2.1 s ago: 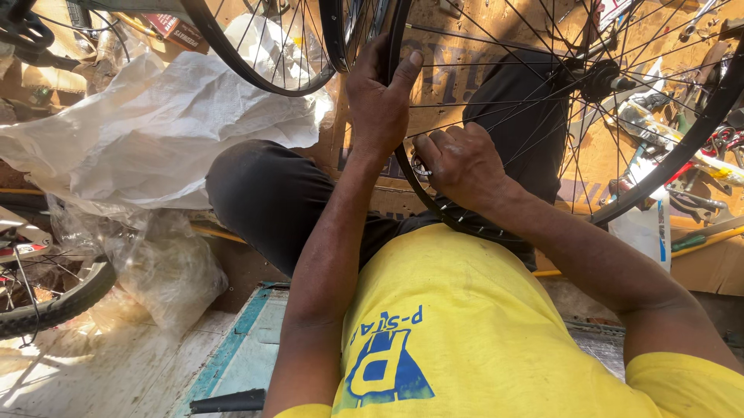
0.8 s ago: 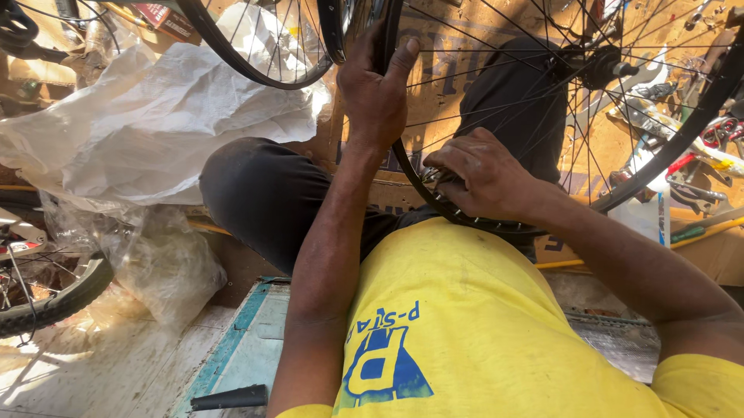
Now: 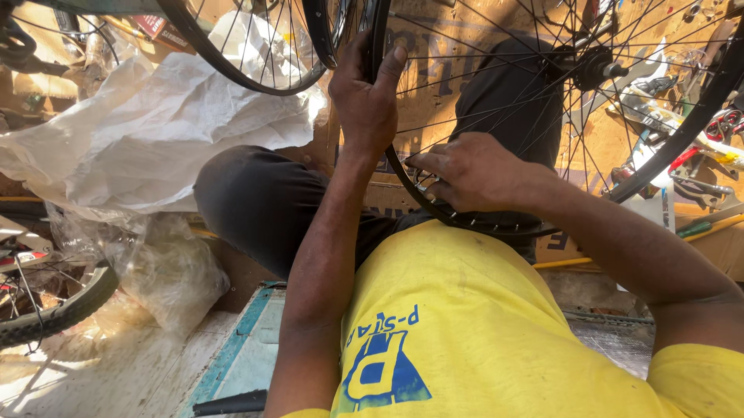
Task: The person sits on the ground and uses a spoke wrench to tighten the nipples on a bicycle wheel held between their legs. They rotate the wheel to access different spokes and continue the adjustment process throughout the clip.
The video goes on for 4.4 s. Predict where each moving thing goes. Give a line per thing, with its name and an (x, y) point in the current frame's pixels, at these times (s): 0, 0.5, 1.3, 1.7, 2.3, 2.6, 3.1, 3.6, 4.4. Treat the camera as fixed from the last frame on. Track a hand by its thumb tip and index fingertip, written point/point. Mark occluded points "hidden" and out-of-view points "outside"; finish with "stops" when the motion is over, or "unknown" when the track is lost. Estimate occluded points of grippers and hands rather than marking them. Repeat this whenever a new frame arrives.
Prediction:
black spoked bicycle wheel: (582, 67) (577, 66) (578, 49) (579, 62) (575, 60) (578, 62) (579, 63) (576, 63) (571, 59)
round metal spoke wrench: (423, 176) (445, 161) (436, 167) (434, 175) (439, 167) (419, 168) (416, 163) (423, 150) (422, 178)
left hand: (402, 51)/(384, 30) (396, 51)/(380, 39) (388, 45)/(385, 48) (401, 45)/(384, 31) (404, 44)/(388, 26) (403, 44)/(386, 25) (404, 45)/(388, 31) (396, 39)/(385, 25) (388, 46)/(379, 38)
right hand: (432, 191)/(416, 161) (446, 165)/(454, 155) (431, 180)/(446, 162) (427, 177)/(437, 166) (440, 170)/(439, 158) (431, 174)/(420, 158) (420, 174)/(421, 176) (434, 162)/(428, 150) (426, 184)/(424, 164)

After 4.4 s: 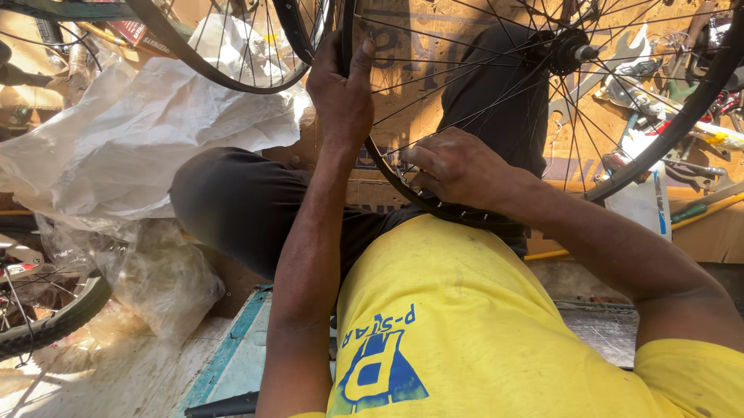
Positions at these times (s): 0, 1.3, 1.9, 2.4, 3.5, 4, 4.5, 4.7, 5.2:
left hand: (374, 45)/(365, 38) (372, 47)/(360, 32) (377, 47)/(362, 27) (375, 37)/(363, 21) (384, 43)/(372, 22) (381, 38)/(367, 16) (388, 37)/(373, 15) (393, 43)/(378, 22) (385, 40)/(369, 21)
right hand: (417, 182)/(415, 163) (412, 183)/(399, 159) (415, 179)/(394, 153) (434, 188)/(426, 176) (427, 190)/(414, 160) (427, 177)/(417, 158) (426, 173)/(424, 163) (423, 171)/(417, 162) (423, 167)/(412, 148)

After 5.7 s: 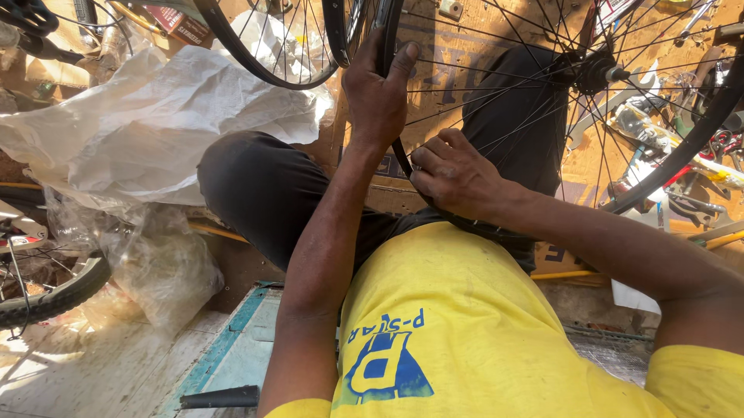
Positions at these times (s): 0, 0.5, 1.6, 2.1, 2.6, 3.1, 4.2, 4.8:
round metal spoke wrench: (416, 170) hidden (445, 166) (434, 171) (430, 176) (437, 173) (430, 140) (419, 167)
left hand: (414, 49)/(405, 39) (411, 45)/(398, 26) (404, 53)/(390, 30) (409, 52)/(396, 28) (413, 50)/(395, 27) (413, 49)/(399, 28) (399, 36)/(399, 33) (402, 39)/(395, 35)
right hand: (424, 183)/(422, 178) (428, 178)/(425, 173) (446, 176)/(450, 157) (429, 179)/(443, 168) (431, 180)/(437, 170) (446, 175)/(440, 168) (445, 147)/(434, 138) (431, 183)/(419, 169)

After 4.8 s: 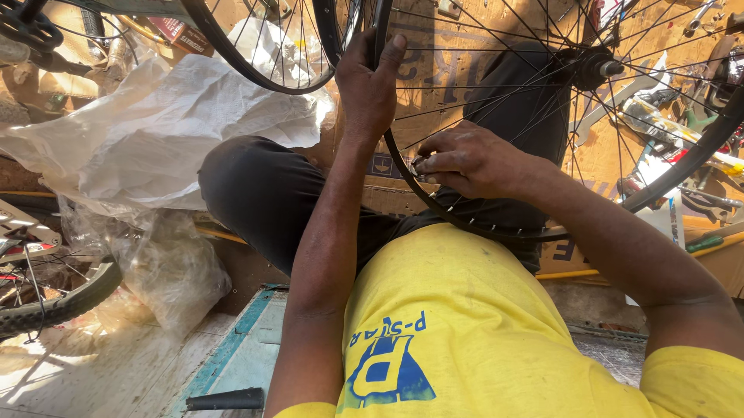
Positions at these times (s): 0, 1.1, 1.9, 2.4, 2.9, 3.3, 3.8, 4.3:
round metal spoke wrench: (418, 166) (427, 172) (422, 174) (419, 176) (415, 177) (430, 181) (431, 147) (424, 172)
left hand: (399, 40)/(392, 37) (406, 53)/(397, 43) (407, 54)/(395, 38) (412, 52)/(400, 42) (399, 54)/(387, 44) (404, 51)/(392, 37) (399, 55)/(390, 51) (405, 51)/(393, 47)
right hand: (431, 182)/(419, 168) (431, 183)/(418, 162) (432, 185)/(416, 163) (418, 176)/(419, 170) (420, 169)/(418, 161) (432, 188)/(425, 156) (446, 152)/(434, 144) (439, 189)/(420, 173)

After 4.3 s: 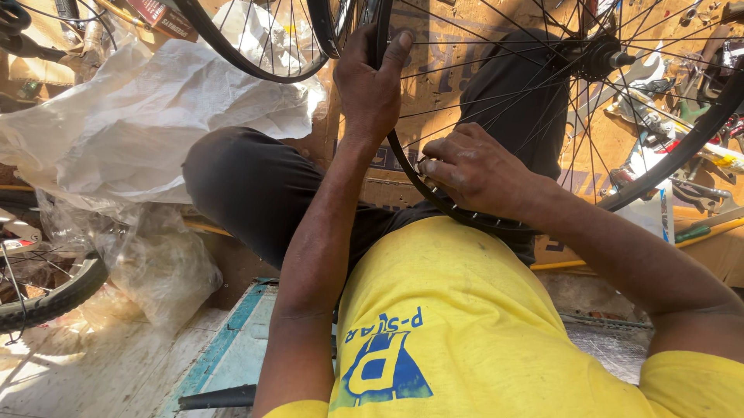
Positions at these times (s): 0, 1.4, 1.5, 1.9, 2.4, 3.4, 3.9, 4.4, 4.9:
black spoked bicycle wheel: (588, 58) (589, 62) (596, 59) (594, 63) (586, 62) (592, 59) (597, 45) (594, 49) (591, 63)
round metal spoke wrench: (424, 166) (427, 164) (420, 160) (430, 167) (417, 165) (442, 160) (458, 157) (449, 168) (431, 138)
right hand: (439, 183)/(421, 167) (438, 172)/(435, 169) (430, 166)/(436, 169) (438, 180)/(437, 169) (428, 157)/(427, 145) (440, 155)/(447, 159) (450, 176)/(464, 153) (443, 174)/(453, 159) (436, 149)/(435, 136)

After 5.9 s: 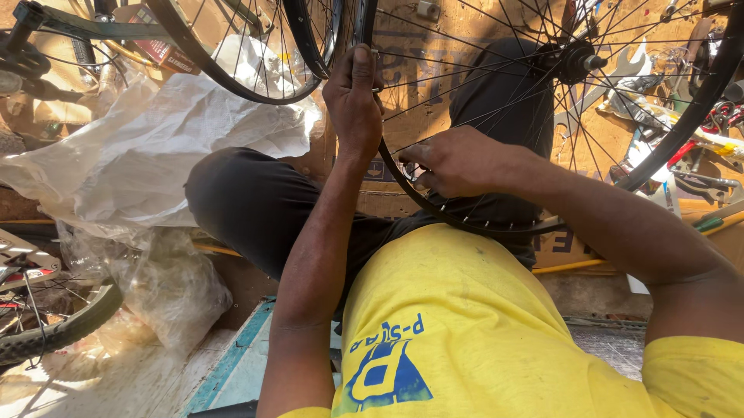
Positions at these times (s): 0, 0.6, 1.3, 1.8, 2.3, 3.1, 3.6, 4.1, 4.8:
round metal spoke wrench: (414, 171) (416, 173) (416, 174) (427, 161) (418, 178) stops
left hand: (360, 56)/(378, 63) (360, 56)/(380, 73) (377, 48)/(381, 45) (358, 51)/(379, 55) (376, 52)/(381, 47) (393, 54)/(384, 44) (389, 56)/(382, 47) (391, 57)/(383, 42) (385, 56)/(383, 39)
right hand: (424, 183)/(410, 160) (424, 186)/(420, 161) (424, 184)/(426, 175) (429, 166)/(424, 153) (420, 180)/(427, 170) (424, 162)/(424, 156) (432, 196)/(433, 190) (431, 193)/(418, 155) (414, 188)/(411, 161)

